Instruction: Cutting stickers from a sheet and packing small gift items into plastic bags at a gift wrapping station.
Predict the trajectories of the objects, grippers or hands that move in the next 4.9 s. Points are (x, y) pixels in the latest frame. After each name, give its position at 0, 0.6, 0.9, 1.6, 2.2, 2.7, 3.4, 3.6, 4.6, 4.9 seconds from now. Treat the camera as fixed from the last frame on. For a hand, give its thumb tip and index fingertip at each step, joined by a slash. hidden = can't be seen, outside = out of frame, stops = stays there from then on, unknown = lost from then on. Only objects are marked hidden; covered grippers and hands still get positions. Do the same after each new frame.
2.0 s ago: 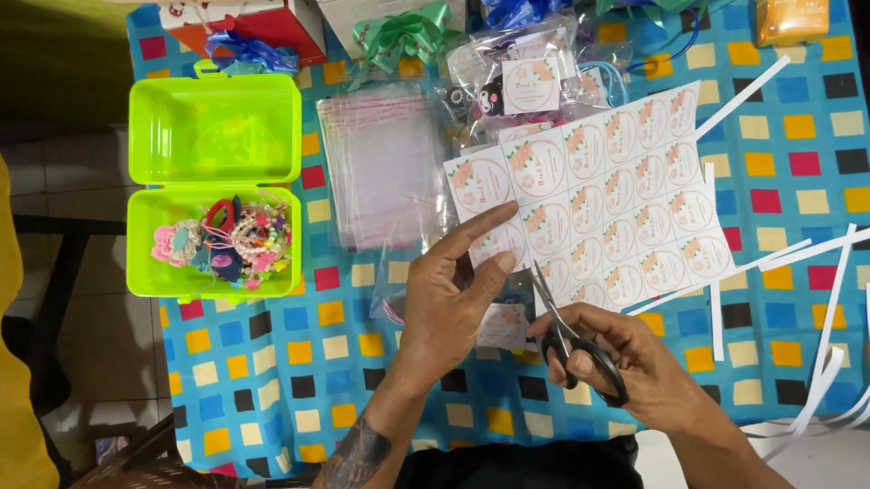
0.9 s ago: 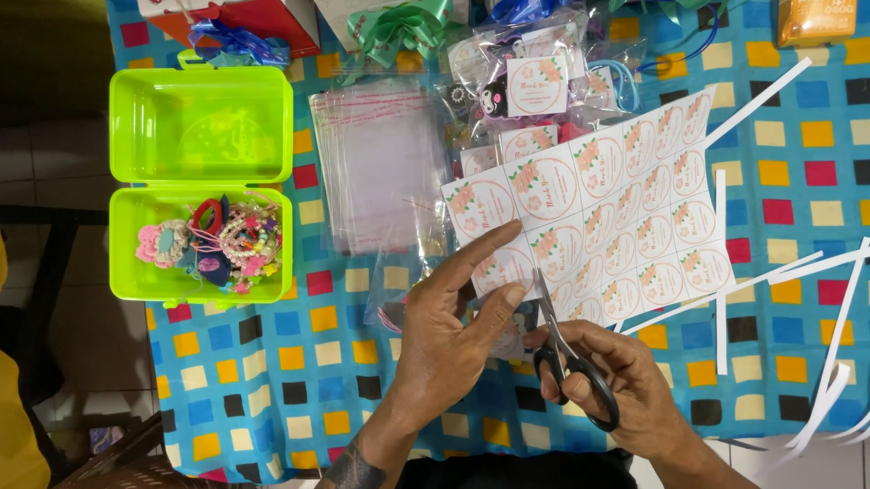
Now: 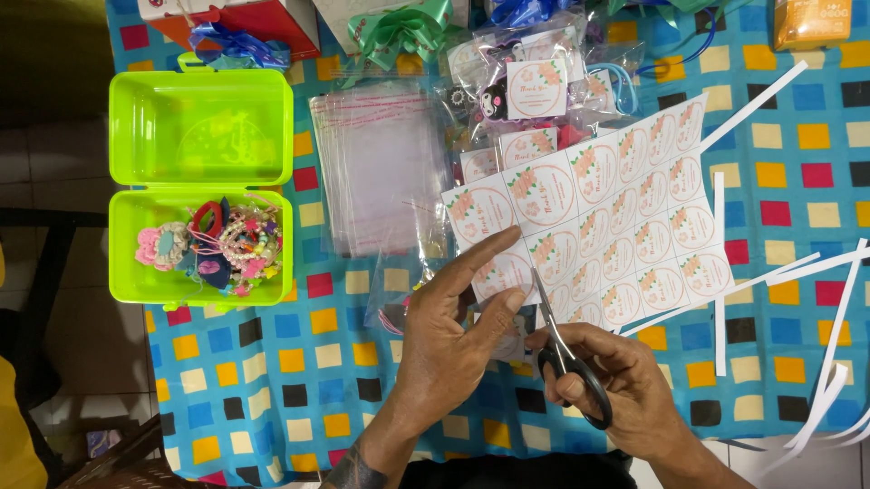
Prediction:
black-handled scissors: (560, 350) (558, 337) (557, 333) (558, 328) (557, 327) (563, 325) (585, 385) (600, 420) (569, 406) (574, 402)
floral sticker sheet: (605, 220) (609, 218) (607, 215) (611, 217) (609, 220) (617, 221) (585, 120) (648, 202) (546, 151) (546, 152)
left hand: (519, 292)/(515, 234) (522, 289)/(517, 232) (521, 287)/(507, 218) (528, 292)/(514, 224) (526, 295)/(515, 229) (517, 279)/(512, 214) (492, 268)/(496, 238) (526, 299)/(538, 266) (523, 311)/(516, 248) (531, 315)/(525, 239)
right hand: (562, 381)/(530, 345) (560, 365)/(531, 331) (557, 362)/(531, 326) (559, 356)/(531, 321) (559, 354)/(536, 332) (558, 351)/(540, 325) (572, 401)/(550, 380) (588, 443)/(563, 418) (560, 429)/(537, 409) (576, 422)/(540, 397)

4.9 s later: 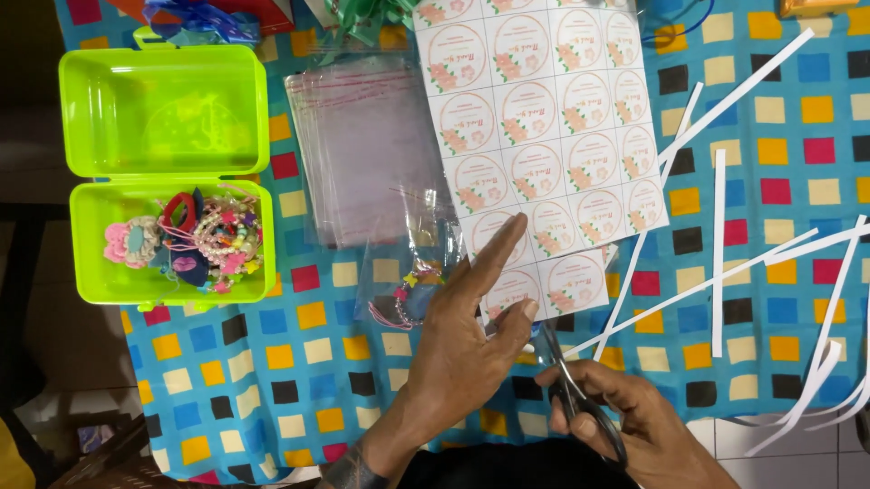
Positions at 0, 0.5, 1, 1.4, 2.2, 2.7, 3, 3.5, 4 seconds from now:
black-handled scissors: (571, 390) (576, 390) (578, 372) (579, 371) (582, 370) (580, 365) (578, 361) (577, 355) (576, 354)
floral sticker sheet: (541, 129) (547, 128) (553, 131) (554, 131) (557, 123) (558, 124) (560, 122) (565, 126) (570, 128)
left hand: (527, 305)/(519, 224) (531, 298)/(521, 217) (545, 308)/(531, 226) (548, 310)/(537, 226) (553, 322)/(546, 226) (553, 324)/(546, 229) (552, 323)/(543, 228) (556, 326)/(548, 231) (558, 323)/(548, 233)
right hand: (574, 411)/(536, 385) (578, 408)/(542, 382) (584, 397)/(538, 362) (592, 400)/(544, 364) (589, 401)/(549, 358) (585, 400)/(552, 354) (578, 398)/(553, 355) (576, 393)/(553, 349) (567, 387)/(553, 345)

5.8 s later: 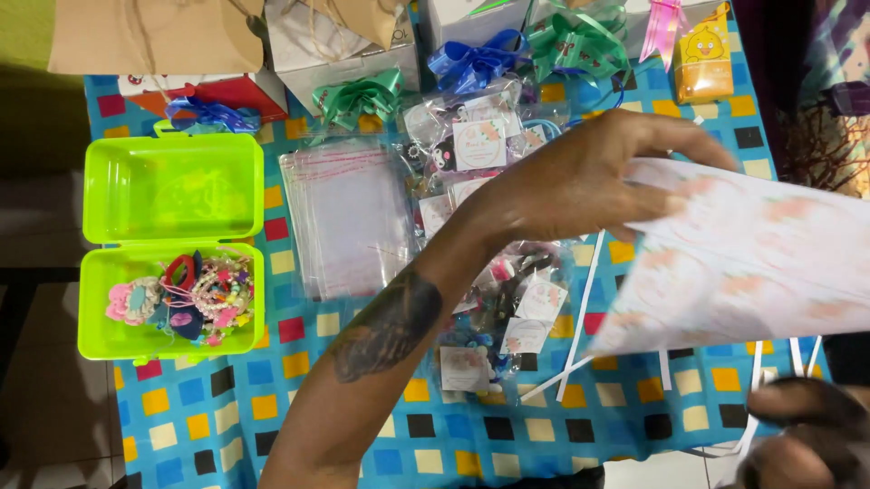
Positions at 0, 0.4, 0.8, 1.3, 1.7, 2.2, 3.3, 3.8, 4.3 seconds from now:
black-handled scissors: hidden (628, 250) (648, 258) stops
floral sticker sheet: (741, 258) (661, 265) stops
single floral sticker: (525, 336) (525, 336) (525, 336) (537, 285) (424, 191) (506, 130) (465, 204) (472, 209) (475, 190)
clear bag with bead bracelet: (379, 326) (379, 326) (379, 326) (379, 326) (366, 335) (407, 211) (433, 211) (447, 196) (470, 192)
left hand: (673, 207)/(737, 183) (586, 149)/(630, 96) (369, 308)/(346, 265) (380, 285)/(333, 217) (366, 290)/(376, 290) (405, 223)/(415, 211) (424, 233)/(441, 186) (449, 244)/(466, 174) (447, 231)/(452, 170)

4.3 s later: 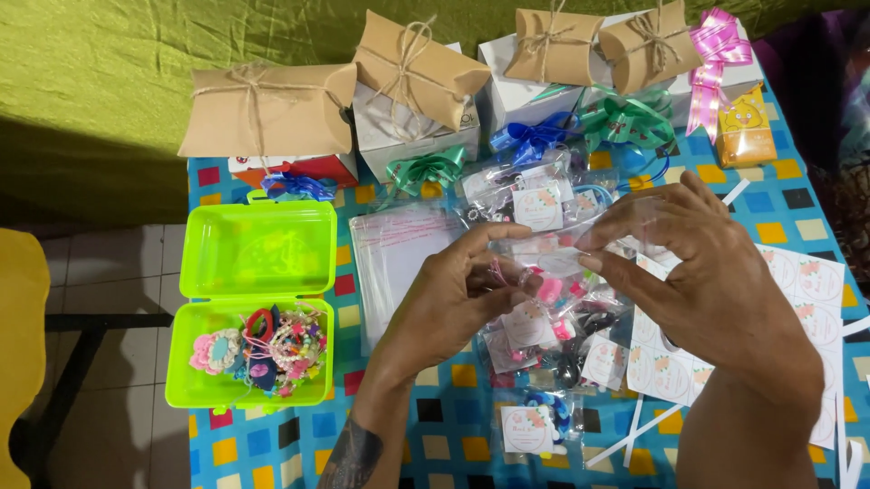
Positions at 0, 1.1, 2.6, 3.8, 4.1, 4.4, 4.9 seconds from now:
single floral sticker: (551, 253) (543, 260) (544, 247) (508, 290) (513, 317) (516, 335) (524, 314)
clear bag with bead bracelet: (557, 258) (565, 254) (572, 241) (516, 237) (515, 261) (529, 277) (528, 258)
left hand: (533, 292)/(532, 235) (531, 286)/(540, 247) (542, 284)/(529, 213) (450, 245)/(462, 224) (438, 259)/(416, 213) (448, 283)/(448, 266) (469, 280)/(410, 199)
right hand: (587, 267)/(589, 259) (573, 266)/(576, 232) (578, 255)/(584, 242) (566, 229)/(588, 189) (572, 240)/(619, 222) (613, 242)/(620, 235) (613, 241)/(622, 218)

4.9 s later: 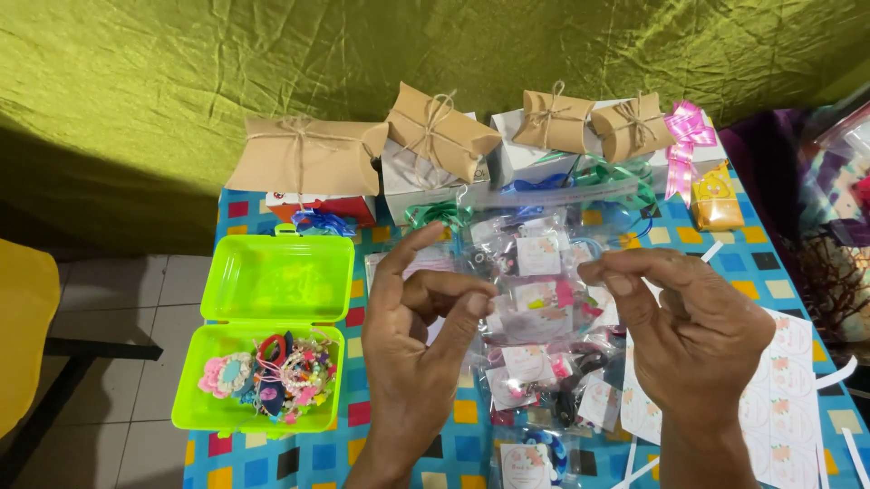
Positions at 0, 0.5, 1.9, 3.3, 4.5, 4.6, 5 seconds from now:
single floral sticker: (533, 323) (539, 388) (554, 302) (540, 307) stops
clear bag with bead bracelet: (537, 278) (548, 340) (561, 303) (528, 344) stops
clear plastic bag: (411, 289) (411, 289) (411, 289) (396, 322) (434, 328) (433, 327) (455, 353)
left hand: (485, 299)/(437, 231) (492, 351)/(492, 329) (534, 289)/(517, 256) (413, 313)/(417, 310) (463, 318)/(448, 282) (462, 317)/(446, 287) (459, 335)/(462, 321)
right hand: (604, 276)/(611, 257) (603, 335)/(628, 322) (580, 287)/(593, 272) (432, 387)/(429, 276) (471, 304)/(472, 291) (477, 304)/(474, 294) (505, 314)/(506, 310)

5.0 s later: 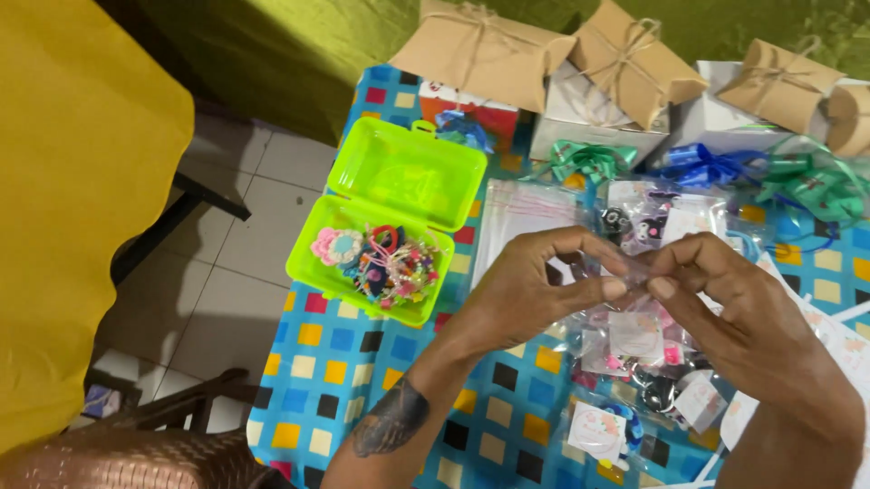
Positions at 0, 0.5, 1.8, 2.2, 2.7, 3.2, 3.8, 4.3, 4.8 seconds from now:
clear plastic bag: (618, 299) (569, 352) (567, 359) (618, 387) (625, 402) (633, 377) (659, 353) (645, 347) (621, 352)
bracelet with pink charm: hidden hidden (619, 281) (662, 392) (652, 390) (632, 370) (666, 363) (632, 384) (575, 366)
left hand: (624, 283)/(624, 271) (552, 351)/(546, 344) (552, 371)/(554, 366) (587, 408)/(605, 402) (600, 417)/(612, 412) (613, 376)/(614, 365) (641, 357)/(634, 348) (629, 351)/(622, 276) (578, 376)/(585, 339)
right hand: (655, 282)/(651, 278) (505, 277)/(499, 273) (647, 288)/(627, 263) (699, 406)/(658, 383) (638, 407)/(595, 363) (655, 384)/(619, 353) (698, 357)/(671, 331) (678, 363)/(670, 345) (701, 350)/(693, 345)

